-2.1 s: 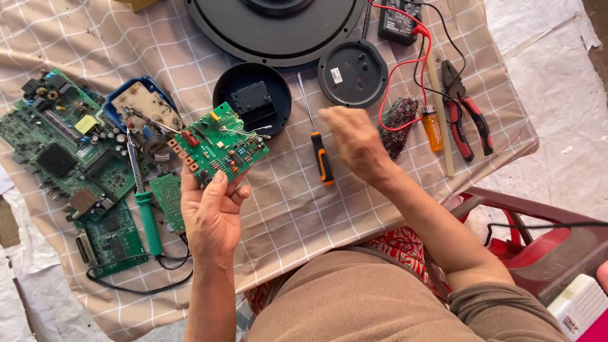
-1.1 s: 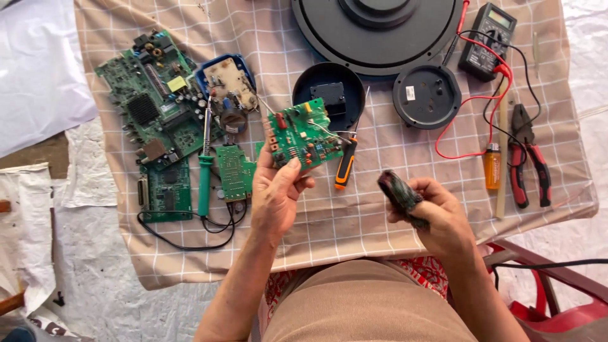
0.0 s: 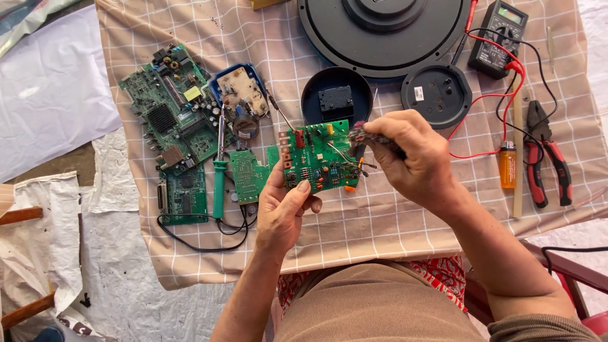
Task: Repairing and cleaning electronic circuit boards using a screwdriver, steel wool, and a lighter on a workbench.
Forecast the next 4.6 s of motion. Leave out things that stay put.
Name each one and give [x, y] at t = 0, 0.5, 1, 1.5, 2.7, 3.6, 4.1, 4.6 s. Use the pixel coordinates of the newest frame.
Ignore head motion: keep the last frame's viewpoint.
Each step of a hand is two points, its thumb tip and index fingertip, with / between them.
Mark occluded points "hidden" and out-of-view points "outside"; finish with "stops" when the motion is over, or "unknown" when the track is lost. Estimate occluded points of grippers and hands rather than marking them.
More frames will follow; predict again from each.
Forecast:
green circuit board with white wires: [321, 156] [325, 156] [327, 155] [331, 153] [344, 163] [333, 159] stops
dark steel wool scouring pad: [378, 142] [359, 131] [362, 121] [372, 102] [363, 111] [327, 147] [339, 142] [339, 142]
left hand: [305, 183]/[293, 149] [313, 181]/[301, 148] [313, 180]/[299, 146] [318, 178]/[304, 144] [331, 192]/[322, 153] [333, 184]/[317, 148] [329, 183]/[315, 146] [329, 182]/[313, 145]
right hand: [367, 137]/[365, 127] [367, 131]/[352, 136] [372, 125]/[357, 129] [387, 101]/[372, 105] [376, 111]/[360, 118] [337, 154]/[323, 158] [352, 146]/[337, 150] [352, 147]/[339, 151]

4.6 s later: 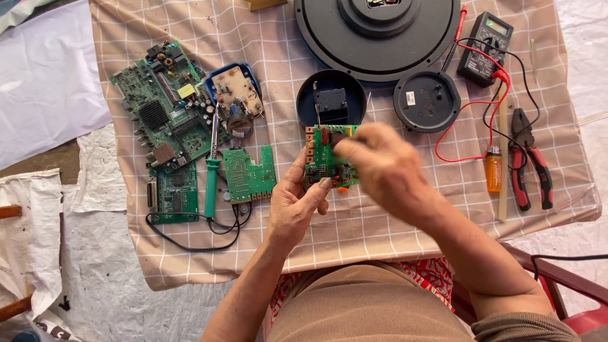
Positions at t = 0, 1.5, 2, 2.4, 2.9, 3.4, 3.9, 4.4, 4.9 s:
green circuit board with white wires: [333, 155] [332, 150] [328, 144] [329, 144] [327, 144] [319, 161] [306, 153] [316, 152] [323, 150]
dark steel wool scouring pad: [340, 143] [364, 128] [339, 150] [335, 156] [403, 122] [368, 147] [322, 160] [330, 135] [311, 168]
left hand: [328, 182]/[313, 145] [319, 174]/[305, 139] [319, 170]/[305, 136] [324, 175]/[309, 140] [312, 170]/[300, 137] [309, 159]/[320, 139] [327, 169]/[324, 186] [333, 172]/[329, 186] [335, 177]/[332, 190]
right hand: [352, 148]/[338, 152] [372, 128]/[361, 128] [353, 146]/[341, 147] [344, 152]/[330, 152] [394, 119]/[395, 111] [355, 149]/[361, 134] [335, 159]/[321, 161] [343, 140]/[333, 137] [328, 169]/[312, 173]

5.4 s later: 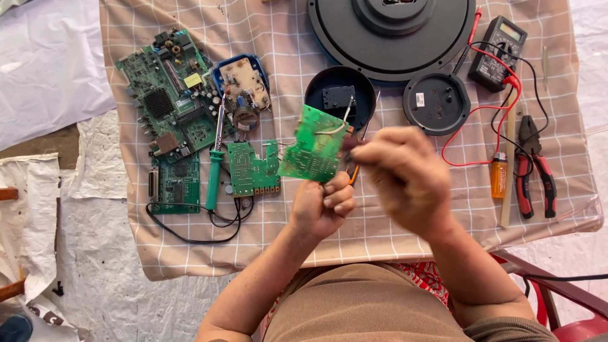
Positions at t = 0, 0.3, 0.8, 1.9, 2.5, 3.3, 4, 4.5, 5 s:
green circuit board with white wires: [314, 144] [310, 139] [306, 138] [323, 124] [334, 114] [341, 113] [332, 109] [339, 114] [331, 115]
dark steel wool scouring pad: [352, 149] [354, 144] [356, 162] [355, 139] [359, 137] [348, 138] [379, 139] [354, 141] [363, 162]
left hand: [335, 172]/[328, 178] [330, 162]/[324, 177] [319, 153]/[325, 164] [323, 155]/[302, 129] [323, 143]/[312, 118] [325, 149]/[322, 122] [313, 142]/[308, 114] [322, 146]/[317, 118] [309, 144]/[305, 119]
right hand: [362, 157]/[354, 155] [361, 146]/[353, 139] [352, 161]/[347, 155] [362, 149]/[352, 144] [365, 143]/[359, 136] [356, 145]/[345, 141] [382, 143]/[377, 137] [361, 152]/[351, 146] [362, 169]/[352, 164]

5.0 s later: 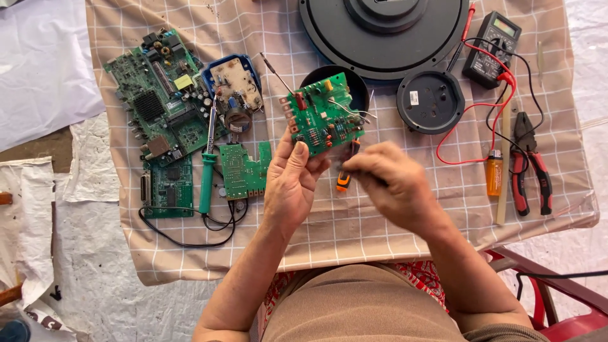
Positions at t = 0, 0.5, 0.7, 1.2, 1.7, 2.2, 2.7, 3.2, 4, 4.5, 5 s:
green circuit board with white wires: [323, 115] [317, 115] [318, 115] [310, 114] [316, 112] [334, 107] [331, 110] [308, 111] [316, 121] [326, 128] [342, 136]
dark steel wool scouring pad: [355, 163] [352, 172] [406, 130] [476, 95] [405, 122] [361, 170] [359, 167] [393, 153] [398, 153] [404, 139] [395, 135]
left hand: [301, 145]/[297, 119] [289, 144]/[285, 119] [291, 147]/[285, 120] [280, 147]/[275, 121] [278, 146]/[285, 124] [294, 143]/[298, 115] [291, 144]/[294, 116] [276, 148]/[271, 119] [287, 154]/[280, 126] [296, 158]/[290, 127] [315, 164]/[307, 133]
right hand: [355, 171]/[345, 165] [351, 179]/[342, 174] [390, 133]/[393, 121] [462, 91]/[475, 85] [392, 123]/[400, 111] [350, 182]/[349, 156] [339, 177]/[344, 154] [370, 160]/[380, 138] [375, 160]/[377, 142] [389, 144]/[392, 121] [379, 135]/[378, 124]

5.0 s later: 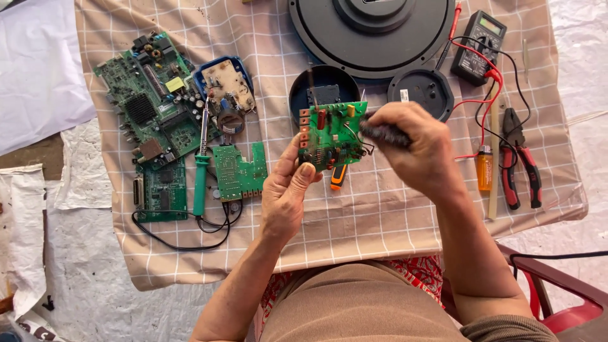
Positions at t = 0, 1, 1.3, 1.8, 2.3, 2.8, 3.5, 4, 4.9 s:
green circuit board with white wires: [333, 136] [335, 134] [331, 133] [337, 135] [343, 136] [340, 134] [330, 122] [316, 121] [313, 127]
dark steel wool scouring pad: [386, 134] [392, 126] [403, 125] [362, 157] [348, 157] [383, 144] [355, 177] [366, 162] [370, 152]
left hand: [308, 165]/[299, 134] [312, 161]/[305, 133] [308, 158]/[302, 130] [323, 161]/[314, 134] [333, 164]/[324, 134] [313, 154]/[314, 128] [314, 156]/[309, 126] [301, 146]/[297, 127] [306, 157]/[292, 132]
right hand: [370, 134]/[368, 123] [378, 126]/[377, 112] [389, 123]/[388, 112] [351, 156]/[343, 142] [344, 156]/[332, 144] [364, 146]/[366, 130] [343, 177]/[341, 164] [351, 162]/[354, 150] [353, 155]/[356, 141]

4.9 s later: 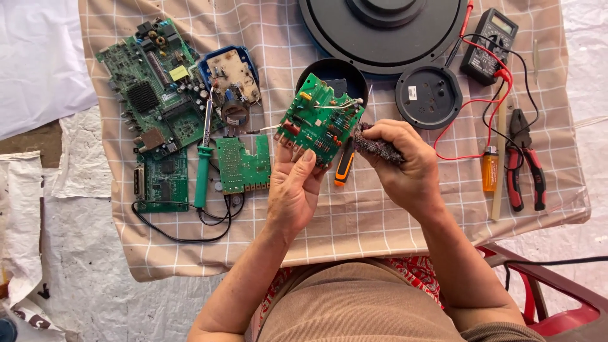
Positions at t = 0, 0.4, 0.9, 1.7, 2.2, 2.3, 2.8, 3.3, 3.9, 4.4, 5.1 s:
green circuit board with white wires: [320, 120] [321, 120] [320, 121] [325, 127] [326, 127] [325, 127] [333, 130] [332, 133] [338, 137] [337, 140] [344, 135]
dark steel wool scouring pad: [377, 147] [364, 159] [386, 145] [394, 134] [367, 162] [384, 148] [364, 153] [364, 157] [365, 146] [388, 144] [399, 124]
left hand: [312, 149]/[298, 123] [314, 154]/[300, 125] [312, 154]/[297, 127] [316, 156]/[303, 127] [319, 157]/[305, 127] [317, 155]/[302, 126] [331, 164]/[319, 131] [332, 164]/[319, 131] [336, 166]/[327, 133] [326, 161]/[319, 133] [330, 154]/[323, 127]
right hand: [359, 149]/[363, 135] [349, 161]/[347, 147] [368, 145]/[373, 131] [379, 133]/[383, 120] [353, 163]/[352, 150] [371, 148]/[371, 135] [353, 152]/[352, 139] [351, 156]/[345, 142] [352, 150]/[352, 133] [375, 144]/[371, 130] [370, 128]/[379, 108]

